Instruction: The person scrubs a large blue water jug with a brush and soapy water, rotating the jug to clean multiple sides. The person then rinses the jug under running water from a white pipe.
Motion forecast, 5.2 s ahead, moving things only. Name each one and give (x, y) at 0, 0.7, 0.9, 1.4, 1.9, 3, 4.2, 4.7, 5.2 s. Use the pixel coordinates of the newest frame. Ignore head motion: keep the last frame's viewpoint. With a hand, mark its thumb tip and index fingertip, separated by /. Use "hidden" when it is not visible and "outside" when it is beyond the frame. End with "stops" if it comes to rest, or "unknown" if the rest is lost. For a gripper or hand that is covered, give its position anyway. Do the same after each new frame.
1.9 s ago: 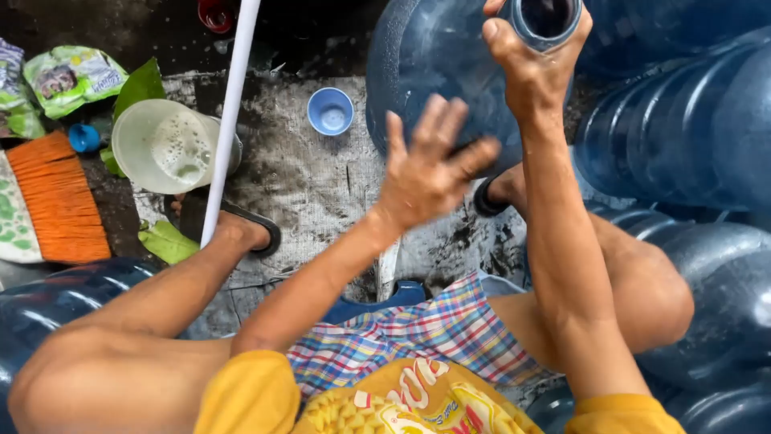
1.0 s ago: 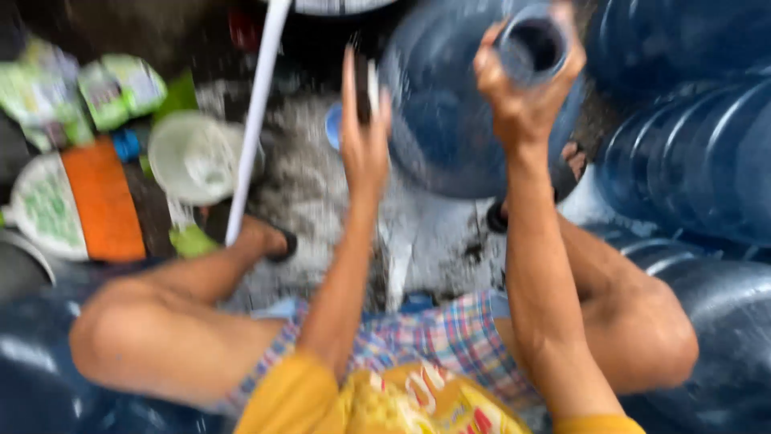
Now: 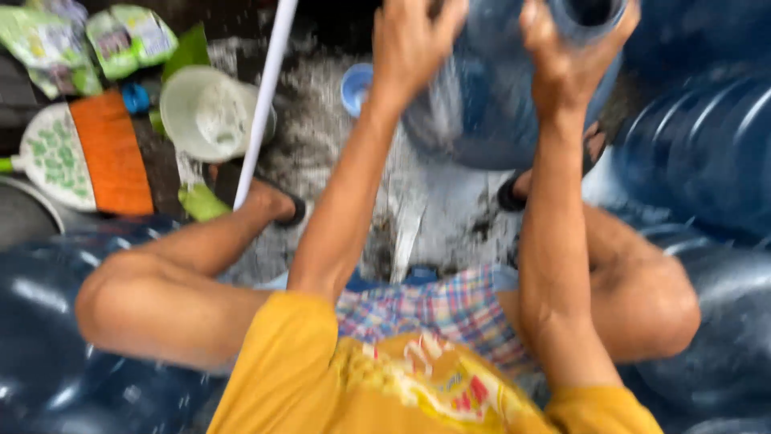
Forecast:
large blue water jug: (506, 70) (496, 76) (493, 102) (464, 118) (467, 89) (480, 80) (472, 117) (448, 92) (448, 97)
dark hand scrub brush: (420, 79) (419, 18) (413, 133) (372, 136) (413, 167) (418, 142) (398, 158) (354, 36) (416, 165)

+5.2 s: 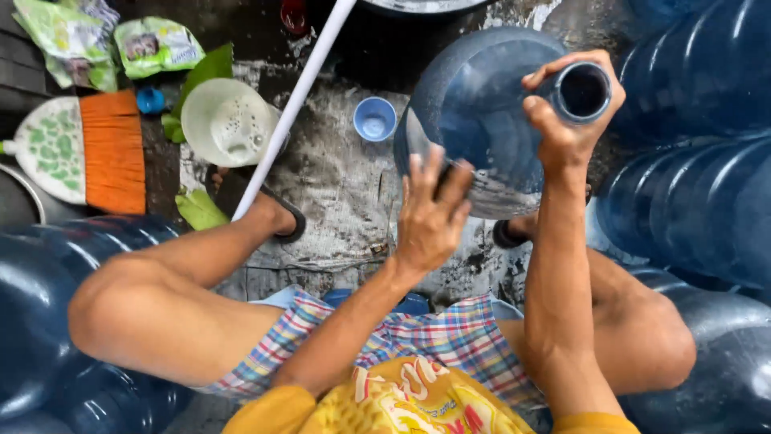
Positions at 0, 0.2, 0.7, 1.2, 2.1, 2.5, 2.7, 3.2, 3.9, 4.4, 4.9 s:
large blue water jug: (488, 121) (495, 124) (512, 119) (517, 130) (481, 131) (486, 136) (473, 133) (478, 145) (477, 150) (511, 144) (511, 153)
dark hand scrub brush: (446, 181) (441, 64) (488, 178) (461, 64) (423, 60) (391, 128) (417, 185) (391, 126) (427, 210) (450, 127) (457, 134)
left hand: (458, 179)/(448, 139) (456, 93)/(458, 54) (488, 178)/(499, 137) (474, 83)/(460, 55) (436, 78)/(425, 40) (416, 139)/(383, 107) (432, 179)/(393, 158) (403, 145)/(375, 121) (441, 203)/(403, 165) (461, 158)/(455, 117) (463, 156)/(480, 132)
right hand: (528, 99)/(550, 79) (526, 92)/(550, 74) (529, 93)/(552, 73) (523, 97)/(551, 78) (527, 102)/(552, 77) (529, 102)/(552, 80) (523, 104)/(547, 82) (522, 116)/(548, 89) (529, 129)/(559, 107) (532, 126)/(562, 103) (537, 129)/(563, 103)

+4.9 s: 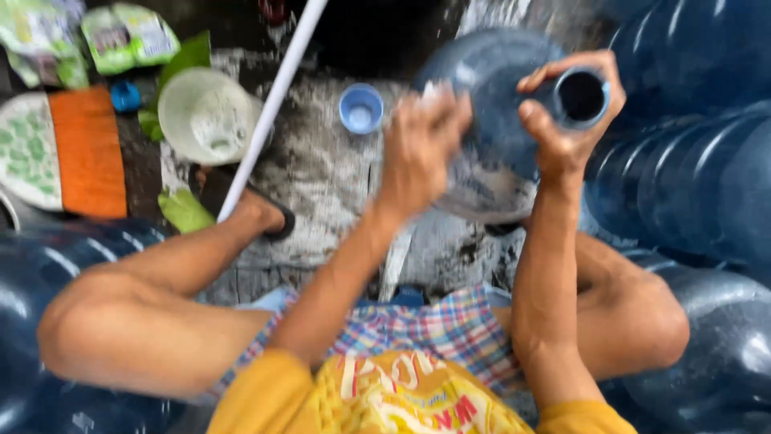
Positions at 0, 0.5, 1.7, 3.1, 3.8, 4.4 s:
large blue water jug: (500, 124) (491, 125) (487, 113) (451, 129) (447, 128) (453, 124)
dark hand scrub brush: (443, 108) (492, 183) (491, 30) (402, 58) (401, 173) (391, 174)
left hand: (451, 132)/(467, 105) (467, 187)/(498, 166) (475, 72)/(504, 29) (404, 83)/(390, 49) (410, 181)/(382, 155) (391, 172)/(370, 156)
right hand: (526, 96)/(551, 68) (530, 92)/(561, 67) (515, 93)/(544, 70) (510, 97)/(538, 73) (513, 92)/(535, 73) (521, 55)/(544, 54)

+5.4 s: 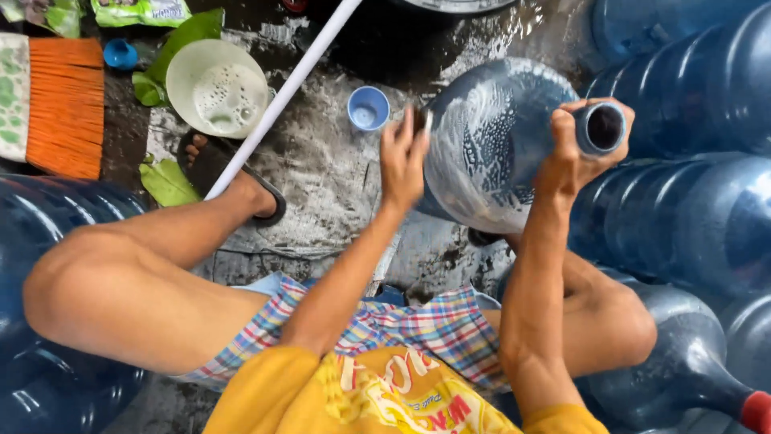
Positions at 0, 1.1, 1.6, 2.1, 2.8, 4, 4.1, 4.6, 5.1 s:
large blue water jug: (504, 145) (494, 138) (494, 129) (492, 138) (499, 124) (494, 141) (500, 132) (488, 142) (489, 139)
dark hand scrub brush: (418, 125) (442, 224) (416, 178) (437, 80) (471, 137) (425, 190) (412, 121) (411, 112) (287, 59)
left hand: (430, 144)/(414, 114) (437, 206)/(412, 182) (428, 180)/(403, 160) (448, 102)/(441, 68) (475, 151)/(492, 119) (436, 182)/(417, 152) (432, 137)/(417, 107) (410, 105)/(398, 82) (295, 57)/(299, 57)
right hand: (560, 112)/(587, 110) (560, 123)/(583, 106) (553, 93)/(574, 89) (538, 127)/(559, 99) (539, 123)/(557, 97) (553, 98)/(572, 95) (549, 104)/(570, 99) (549, 105)/(573, 99) (544, 108)/(570, 99)

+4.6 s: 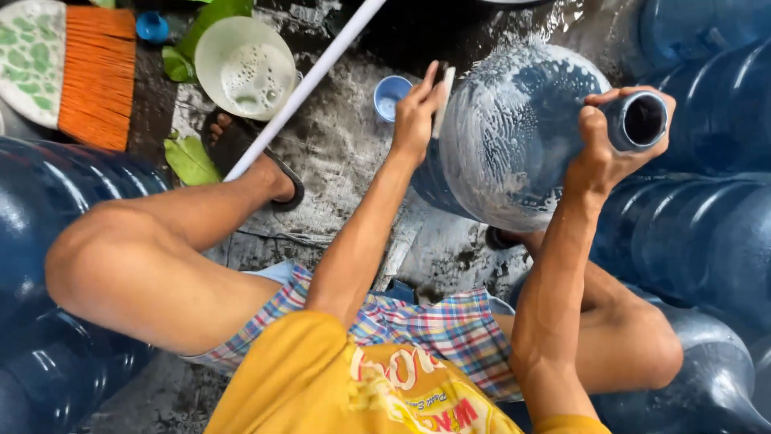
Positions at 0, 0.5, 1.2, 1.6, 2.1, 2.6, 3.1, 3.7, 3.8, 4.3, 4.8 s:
dark hand scrub brush: (441, 99) (315, 35) (248, 51) (495, 95) (448, 84) (438, 180) (478, 84) (478, 182) (451, 98) (460, 173) (500, 119)
left hand: (441, 91)/(430, 66) (324, 33)/(328, 33) (265, 67)/(246, 47) (507, 119)/(529, 73) (454, 103)/(446, 55) (459, 172)/(419, 131) (484, 131)/(503, 88) (480, 187)/(492, 145) (465, 137)/(457, 95) (482, 169)/(474, 122) (507, 143)/(532, 96)
right hand: (598, 100)/(625, 95) (592, 103)/(623, 94) (576, 107)/(622, 91) (550, 143)/(578, 109) (566, 136)/(587, 105) (567, 118)/(591, 97) (569, 130)/(593, 101) (577, 98)/(625, 99) (586, 91)/(615, 104) (569, 112)/(608, 92) (573, 109)/(612, 86)

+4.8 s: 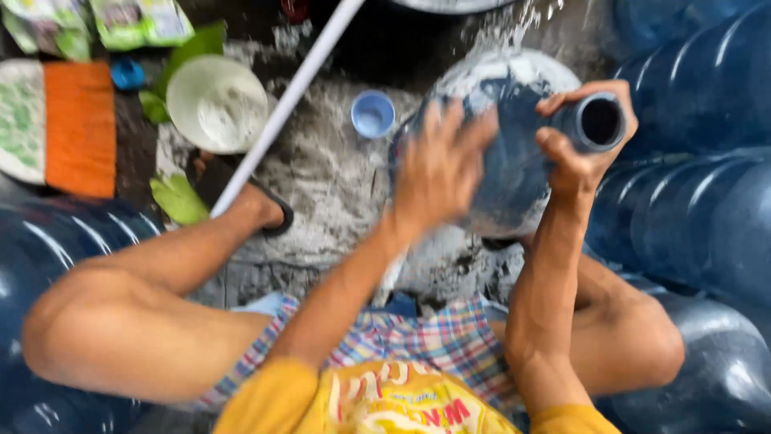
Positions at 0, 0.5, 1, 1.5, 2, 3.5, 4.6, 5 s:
large blue water jug: (496, 140) (500, 145) (500, 145) (507, 144) (514, 167) (556, 154) (539, 146) (461, 141)
dark hand scrub brush: (467, 135) (461, 68) (465, 179) (424, 192) (516, 49) (595, 179) (578, 166) (539, 157)
left hand: (478, 157)/(495, 110) (473, 103)/(471, 52) (472, 179)/(467, 133) (445, 194)/(404, 162) (527, 75)/(534, 43) (573, 172)/(562, 102) (579, 97)/(580, 75) (365, 90)/(343, 73)
right hand: (533, 122)/(571, 94) (542, 125)/(575, 98) (544, 119)/(578, 96) (549, 122)/(581, 100) (537, 157)/(558, 121) (572, 200)/(599, 185) (576, 178)/(600, 161) (523, 169)/(549, 155)

